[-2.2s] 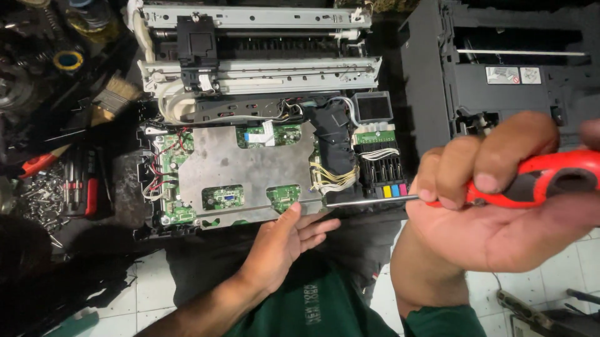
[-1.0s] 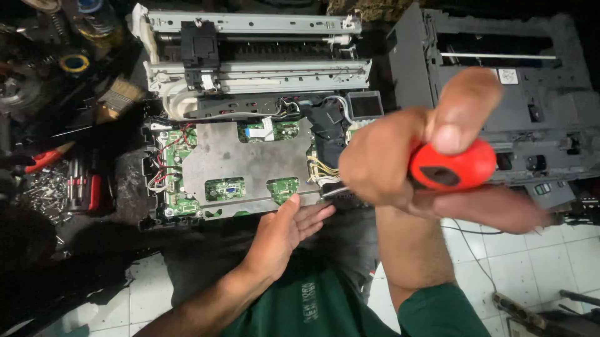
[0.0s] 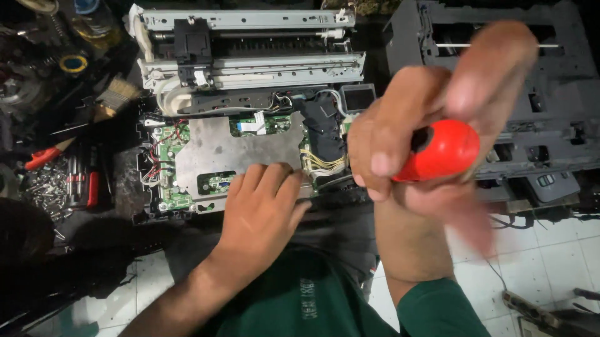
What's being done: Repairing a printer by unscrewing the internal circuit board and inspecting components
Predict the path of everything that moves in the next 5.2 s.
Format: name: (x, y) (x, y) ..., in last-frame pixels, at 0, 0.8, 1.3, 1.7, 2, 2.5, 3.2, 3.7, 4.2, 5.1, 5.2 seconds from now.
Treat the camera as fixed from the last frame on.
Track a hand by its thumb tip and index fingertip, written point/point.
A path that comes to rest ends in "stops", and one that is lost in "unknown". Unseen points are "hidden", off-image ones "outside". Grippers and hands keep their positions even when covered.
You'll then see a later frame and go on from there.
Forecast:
red-handled screwdriver: (427, 157) (437, 139) (440, 140) (449, 144) (437, 160) (482, 152) (518, 140) (324, 117) (319, 127) (324, 123) (328, 122)
left hand: (308, 208)/(300, 180) (306, 198)/(294, 174) (308, 197)/(296, 178) (303, 195)/(312, 176) (310, 196)/(310, 181) (307, 195)/(319, 178) (308, 179)/(310, 173) (263, 175)/(268, 168) (271, 137)/(280, 130) (306, 96)/(307, 100) (308, 97)/(308, 101)
right hand: (409, 201)/(438, 97) (441, 121)/(448, 78) (488, 165)/(454, 96) (561, 112)/(485, 90) (538, 120)/(463, 125) (596, 109)/(583, 93) outside (307, 132)/(306, 120) (312, 132)/(313, 134) (309, 138)/(317, 133) (313, 137)/(321, 134)

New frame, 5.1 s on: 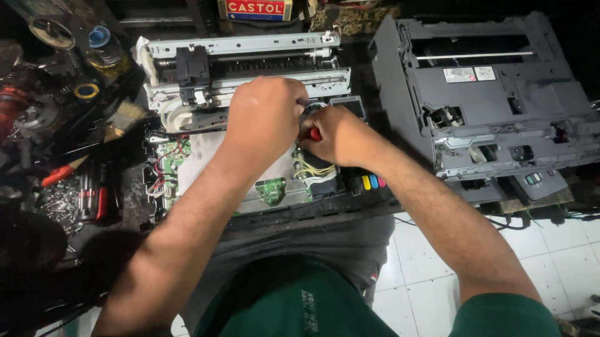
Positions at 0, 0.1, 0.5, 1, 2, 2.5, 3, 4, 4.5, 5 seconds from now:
red-handled screwdriver: (314, 134) (318, 133) (323, 132) (347, 117) (313, 130) (314, 128) (312, 136) (315, 138) (323, 134) (326, 116)
left hand: (295, 110)/(297, 113) (298, 111)/(298, 114) (297, 112)/(297, 114) (302, 120)/(299, 117) (217, 200)/(222, 183) (221, 201)/(224, 187) (224, 202)/(228, 189) (232, 189)/(238, 180) (227, 189)/(233, 180) (221, 172)/(222, 163)
right hand: (301, 148)/(308, 144) (304, 147)/(312, 144) (303, 142)/(320, 142) (332, 131)/(327, 132) (300, 138)/(299, 140) (298, 143)/(299, 141) (304, 139)/(302, 142) (308, 140)/(305, 143) (313, 137)/(310, 140) (325, 121)/(324, 132)

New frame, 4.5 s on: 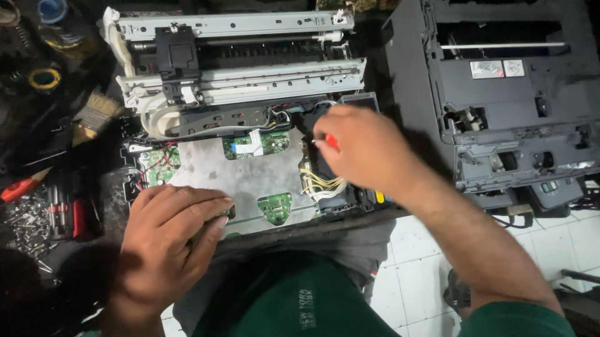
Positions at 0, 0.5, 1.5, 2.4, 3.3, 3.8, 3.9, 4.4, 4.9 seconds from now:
red-handled screwdriver: (332, 141) (336, 121) (419, 208) outside hidden hidden hidden hidden hidden
left hand: (223, 218)/(231, 206) (216, 196)/(217, 185) (190, 253)/(99, 207) (201, 241)/(79, 221) (177, 260)/(109, 222) (162, 257)/(171, 232) (163, 258)/(165, 242) (148, 261)/(157, 231) (152, 263)/(158, 241)
right hand: (320, 144)/(316, 147) (336, 127)/(334, 140) (458, 126)/(448, 135) unknown

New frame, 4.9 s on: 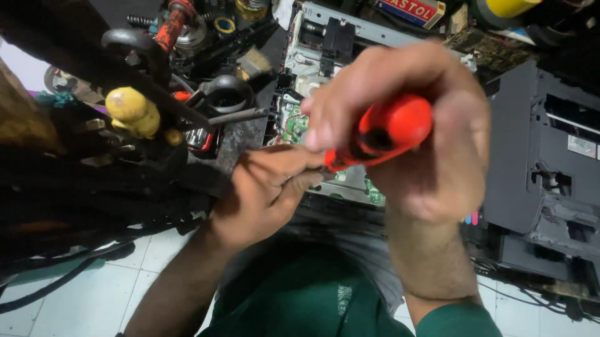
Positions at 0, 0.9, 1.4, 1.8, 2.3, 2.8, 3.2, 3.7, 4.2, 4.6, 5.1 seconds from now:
red-handled screwdriver: (370, 140) (410, 173) (355, 196) (357, 189) (361, 188) (360, 189) (359, 189) (359, 192) (358, 194) (453, 180) (402, 166)
metal circuit board shield plate: (347, 183) (347, 183) (347, 183) (331, 146) (343, 144) (347, 144) (351, 145) (360, 148) (358, 150) (360, 158) (357, 159)
left hand: (324, 179)/(334, 165) (281, 181)/(294, 176) (304, 206)/(293, 179) (316, 198)/(298, 178) (307, 194)/(305, 180) (303, 186)/(308, 179) (303, 186)/(307, 175) (307, 184)/(308, 177) (291, 179)/(297, 175) (290, 152)/(299, 135) (295, 159)/(297, 156)
right hand: (460, 140)/(368, 102) (383, 188)/(385, 143) (338, 204)/(358, 196) (341, 196)/(358, 188) (344, 197)/(353, 185) (344, 198)/(350, 185) (344, 199)/(351, 186) (345, 199)/(351, 185) (343, 202)/(351, 186) (424, 182)/(430, 155) (381, 185)/(388, 146)

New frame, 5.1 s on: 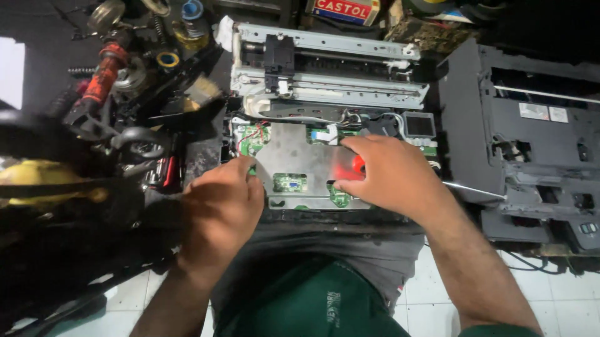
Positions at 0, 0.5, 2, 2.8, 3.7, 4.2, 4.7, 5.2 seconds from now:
red-handled screwdriver: (359, 164) (357, 158) outside outside outside (583, 154) (517, 154) (178, 152)
metal circuit board shield plate: (311, 167) (304, 163) outside outside outside outside (507, 139) (507, 139)
left hand: (248, 179)/(251, 175) (244, 173)/(255, 159) (391, 119)/(381, 133) (361, 121)/(368, 121) (358, 185)/(363, 168) (272, 203)/(277, 188) (201, 191)/(224, 175) (244, 187)/(251, 182)
right hand: (342, 187)/(343, 147) (341, 186)/(344, 149) (575, 204)/(597, 178) (572, 187)/outside (578, 158)/(596, 162) (534, 154)/(577, 176) unknown

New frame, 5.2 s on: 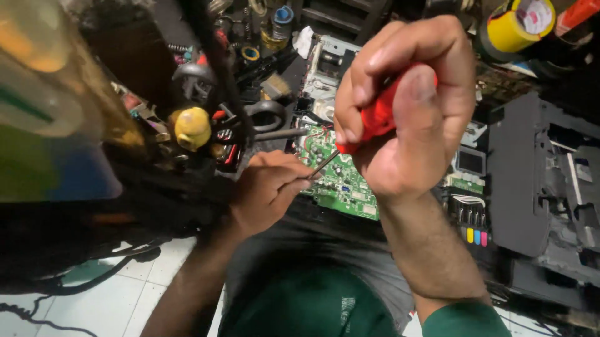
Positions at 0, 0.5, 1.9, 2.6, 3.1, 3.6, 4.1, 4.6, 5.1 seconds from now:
red-handled screwdriver: (370, 124) (356, 121) (364, 138) (391, 139) (376, 136) (387, 123) (378, 131) (379, 116) (507, 150)
left hand: (309, 180)/(315, 178) (311, 184)/(314, 182) (319, 181)/(320, 177) (325, 183)/(317, 173) (321, 181)/(315, 172) (320, 178)/(326, 171) (321, 197)/(309, 175) (295, 185)/(292, 189) (273, 155)/(277, 158)
right hand: (419, 72)/(386, 66) (391, 72)/(360, 74) (385, 152)/(362, 81) (431, 123)/(435, 86) (452, 125)/(401, 84) (456, 127)/(388, 72) (434, 105)/(369, 91) (458, 65)/(348, 76) outside/(558, 95)

